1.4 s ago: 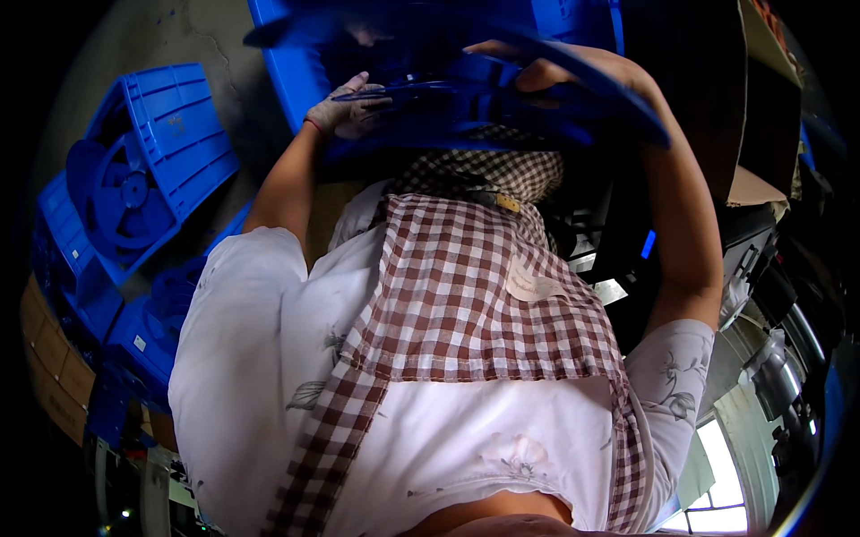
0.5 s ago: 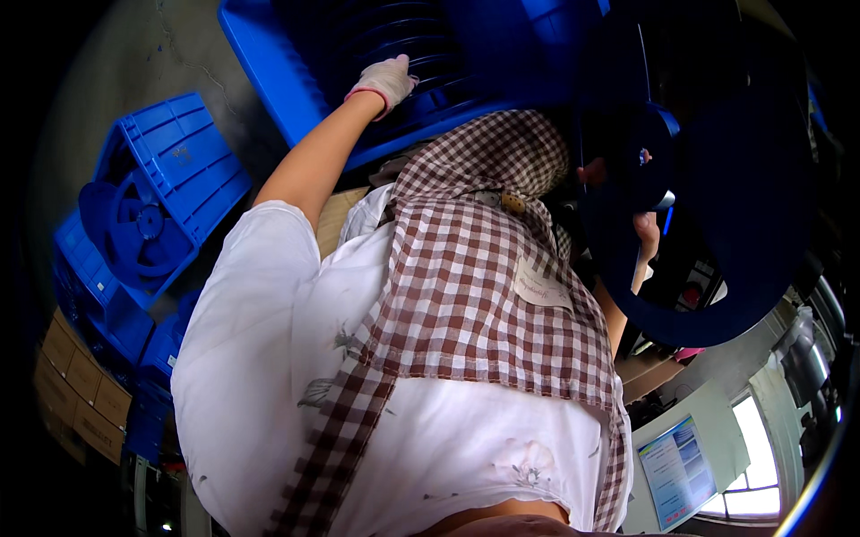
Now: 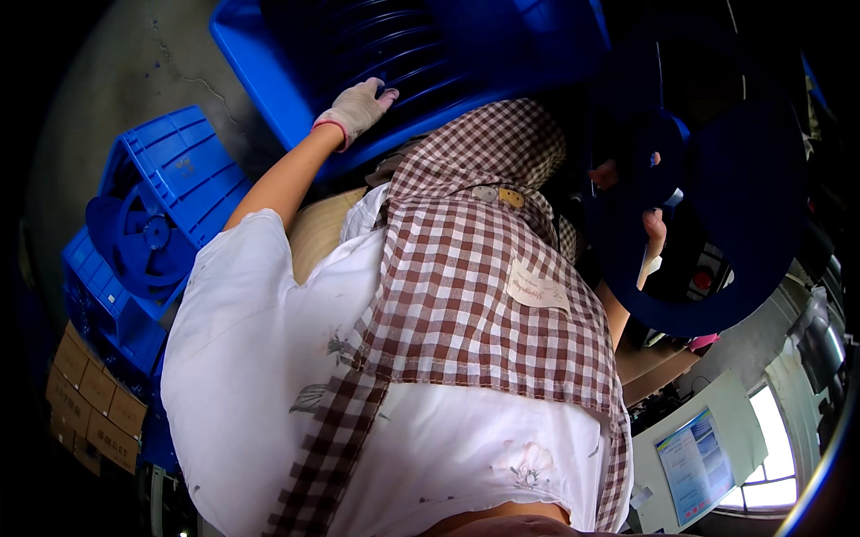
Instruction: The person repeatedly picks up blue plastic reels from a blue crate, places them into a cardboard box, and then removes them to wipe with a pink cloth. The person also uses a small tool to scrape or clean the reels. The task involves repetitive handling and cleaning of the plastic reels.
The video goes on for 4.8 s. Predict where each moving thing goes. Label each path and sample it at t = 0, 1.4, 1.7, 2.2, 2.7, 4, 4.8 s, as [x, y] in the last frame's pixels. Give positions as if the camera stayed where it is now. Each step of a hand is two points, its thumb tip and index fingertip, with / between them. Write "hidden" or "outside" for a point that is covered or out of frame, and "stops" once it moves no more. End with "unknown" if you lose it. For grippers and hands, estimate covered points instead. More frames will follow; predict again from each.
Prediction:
blue plastic reel: [410, 110] [379, 112] [379, 112] hidden hidden hidden hidden
blue plastic reel half: [656, 158] [659, 162] [658, 156] [639, 203] [642, 412] [677, 267] [676, 235]
blue plastic reel half: hidden hidden hidden hidden [746, 14] [779, 69] [686, 188]
left hand: [397, 92]/[379, 85] [356, 62]/[342, 45] [363, 85]/[346, 72] outside unknown
right hand: [655, 220]/[635, 156] [647, 230]/[631, 160] [650, 224]/[624, 156] [645, 271]/[621, 197] [615, 455]/[658, 395] [658, 296]/[677, 274] [671, 283]/[683, 230]

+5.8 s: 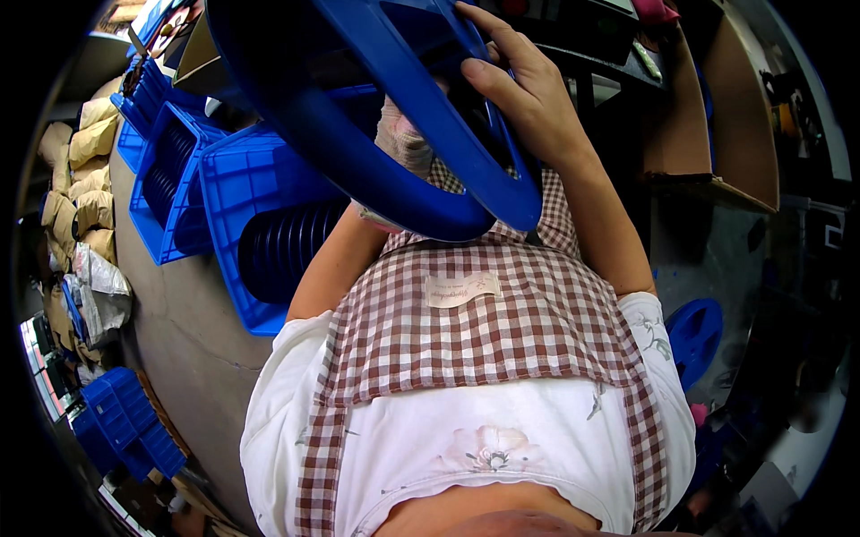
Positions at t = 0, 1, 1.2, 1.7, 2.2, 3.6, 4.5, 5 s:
blue plastic reel half: [437, 20] [551, 5] outside hidden outside outside [753, 35] [293, 75]
blue plastic reel half: [390, 47] [511, 42] outside outside outside outside [737, 46] [305, 96]
left hand: [453, 92]/[435, 35] [495, 66]/[503, 38] outside unknown
right hand: [465, 68]/[471, 10] [553, 64]/outside outside unknown

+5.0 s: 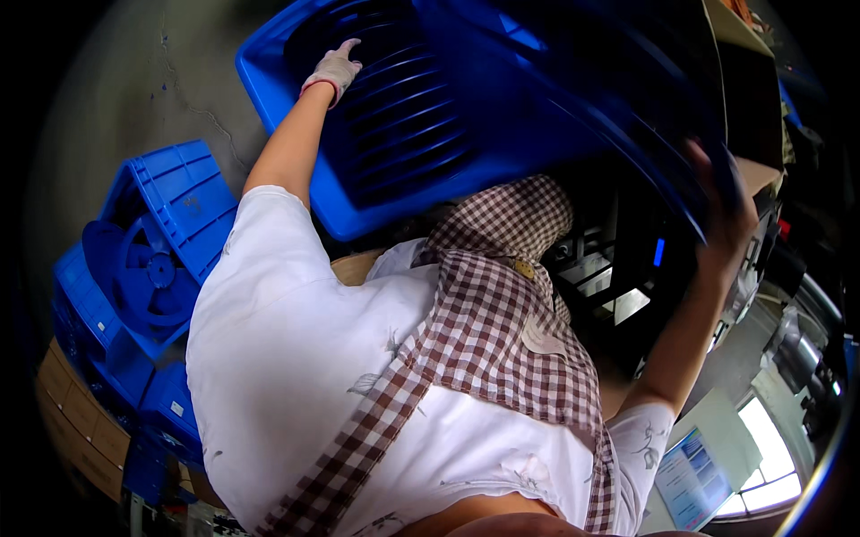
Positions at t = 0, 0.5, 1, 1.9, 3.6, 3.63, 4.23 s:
blue plastic reel half: [625, 101] [409, 57] [402, 42] [370, 45] [410, 43] [410, 43] hidden
blue plastic reel half: [607, 118] [412, 73] [404, 55] [376, 58] [408, 55] [408, 55] hidden
left hand: [359, 63]/[357, 42] [364, 78]/[357, 63] [352, 50]/[314, 33] [373, 67]/[376, 42] [315, 41]/[310, 38] [320, 36]/[312, 35] [466, 3]/outside
right hand: [704, 183]/[710, 154] [469, 45]/[451, 35] [494, 28]/[487, 3] [598, 237]/[615, 216] [570, 323]/[588, 312] [569, 324]/[586, 314] [664, 426]/[668, 422]

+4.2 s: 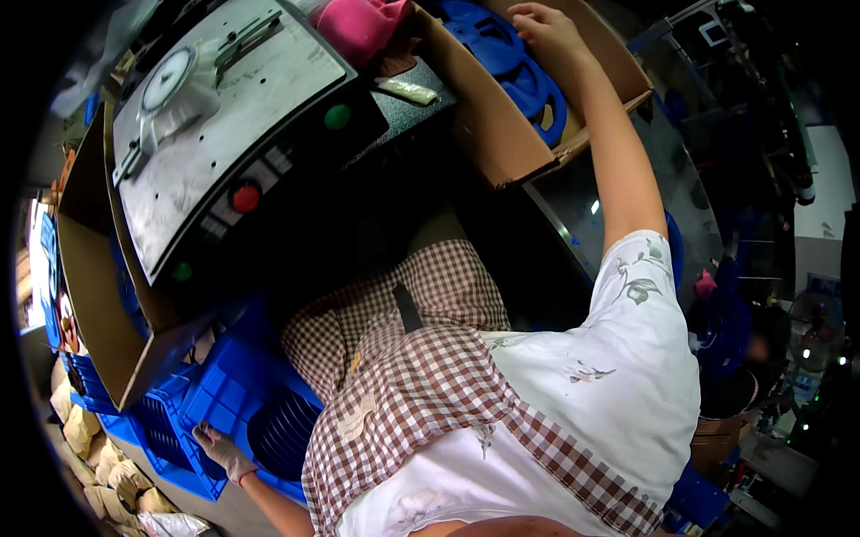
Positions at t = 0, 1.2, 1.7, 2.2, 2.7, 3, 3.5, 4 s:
blue plastic reel half: [494, 51] [645, 49] [747, 134] [711, 7] [193, 397] [224, 367] [245, 312] [225, 259]
blue plastic reel half: hidden [143, 255] [149, 247] [83, 377] [177, 440] [188, 371] [209, 356] [245, 304]
left hand: [205, 425]/[201, 421] [135, 247]/[121, 249] [142, 246]/[127, 243] [68, 373]/[59, 353] [221, 489]/[155, 403] [228, 424]/[183, 359] [269, 415]/[218, 348] [271, 354]/[259, 299]
right hand: [517, 20]/[510, 12] [654, 65]/[660, 47] [742, 147]/[723, 129] [737, 137]/[628, 58] [249, 455]/[183, 370] [267, 433]/[204, 330] [271, 386]/[221, 291] [259, 382]/[211, 240]

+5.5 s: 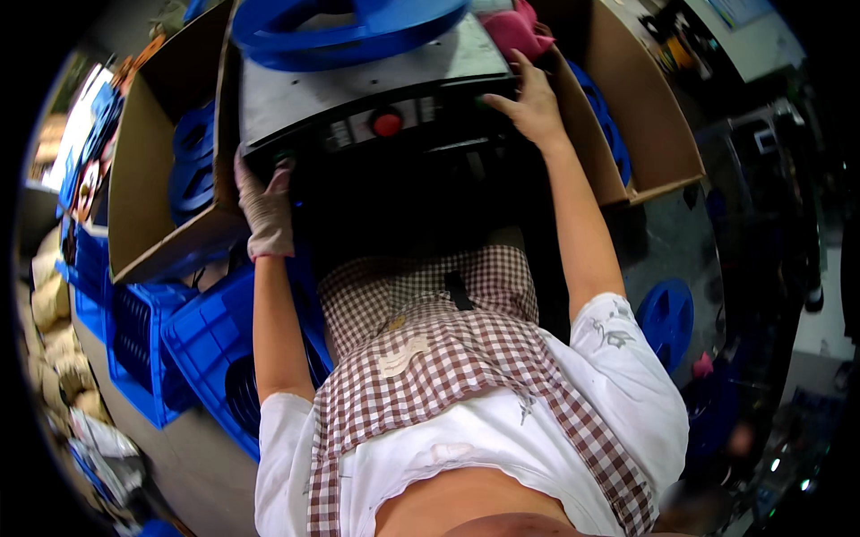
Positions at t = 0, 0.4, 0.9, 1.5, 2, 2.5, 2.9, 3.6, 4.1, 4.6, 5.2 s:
blue plastic reel half: [352, 5] [352, 5] [352, 5] [352, 5] [332, 15] [211, 231] [193, 348] [190, 345] [184, 321] [230, 296] [230, 296]
blue plastic reel half: [352, 27] [352, 27] [352, 27] [352, 27] [337, 41] [212, 242] [186, 354] [182, 350] [175, 327] [226, 299] [226, 299]
blue plastic reel half: [594, 118] [594, 118] [578, 115] [617, 132] [741, 114] [708, 185] [635, 140] [638, 126] [668, 155] [693, 161] [732, 226]
left hand: [282, 170]/[245, 144] [263, 168]/[231, 153] [243, 206]/[211, 190] [249, 194]/[223, 169] [298, 79]/[303, 48] [134, 233]/[135, 223] [156, 348]/[154, 339] [162, 357]/[156, 350] [157, 335]/[150, 328] [163, 169]/[158, 142] [155, 32]/[105, 58]
right hand: [488, 96]/[514, 52] [495, 87]/[511, 55] [576, 104]/[590, 96] [609, 117]/[622, 104] [735, 138]/[712, 112] [701, 239]/[683, 186] [660, 183]/[618, 141] [661, 180]/[617, 131] [676, 202]/[636, 151] [689, 222]/[654, 167] unknown

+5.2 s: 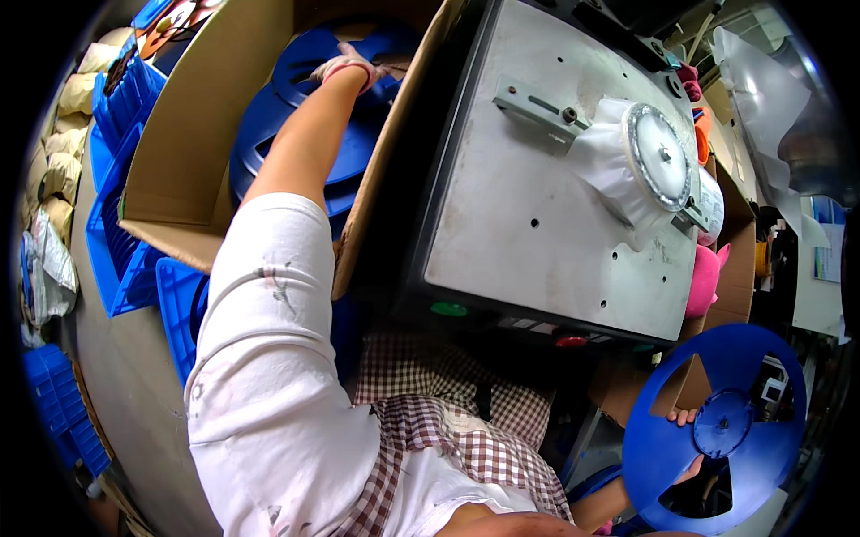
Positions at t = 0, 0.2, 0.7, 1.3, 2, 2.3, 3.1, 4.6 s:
blue plastic reel half: [718, 343] [724, 354] [743, 391] [579, 304] [557, 278] [527, 253] [543, 265] [574, 160]
blue plastic reel half: [343, 78] [342, 80] [285, 17] [573, 286] [528, 249] [493, 256] [495, 258] [554, 184]
left hand: [385, 67]/[339, 44] [362, 92]/[330, 60] [260, 56]/[238, 10] [537, 261]/[601, 268] [522, 297]/[521, 266] [512, 273]/[507, 263] [511, 283]/[505, 251] [504, 151]/[519, 140]

